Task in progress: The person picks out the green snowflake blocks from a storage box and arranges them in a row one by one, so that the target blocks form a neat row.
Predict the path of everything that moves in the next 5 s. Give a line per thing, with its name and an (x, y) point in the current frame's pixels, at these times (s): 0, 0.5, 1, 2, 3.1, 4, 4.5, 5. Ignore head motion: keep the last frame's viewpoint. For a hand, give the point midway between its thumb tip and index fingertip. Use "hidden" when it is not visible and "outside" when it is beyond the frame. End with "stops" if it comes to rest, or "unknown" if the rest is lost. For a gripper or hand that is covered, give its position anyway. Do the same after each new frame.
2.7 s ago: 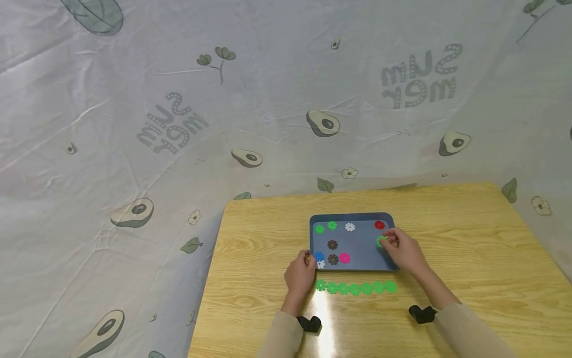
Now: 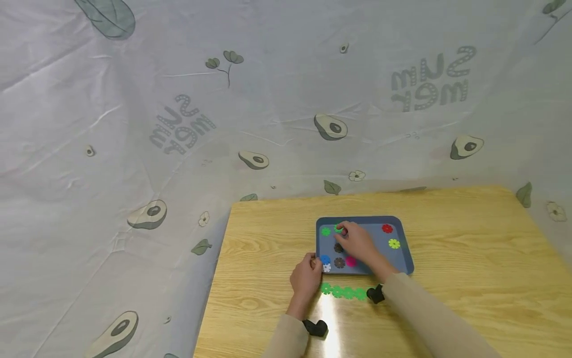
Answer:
green snowflake block: (325, 232) (326, 232) (325, 233) (374, 252) (421, 291) stops
right hand: (341, 233) (333, 230) (331, 233) (381, 251) (429, 289) (426, 275) (376, 240) (346, 229)

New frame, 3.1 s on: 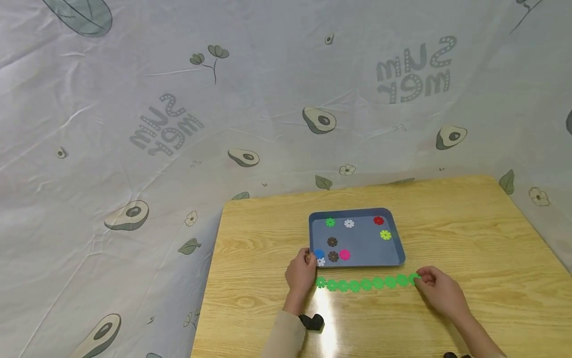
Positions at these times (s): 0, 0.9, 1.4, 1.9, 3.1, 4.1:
green snowflake block: (330, 222) (330, 222) (330, 222) (330, 222) (335, 223) (419, 257)
right hand: (421, 276) (418, 263) (368, 231) (339, 223) (341, 223) (424, 254)

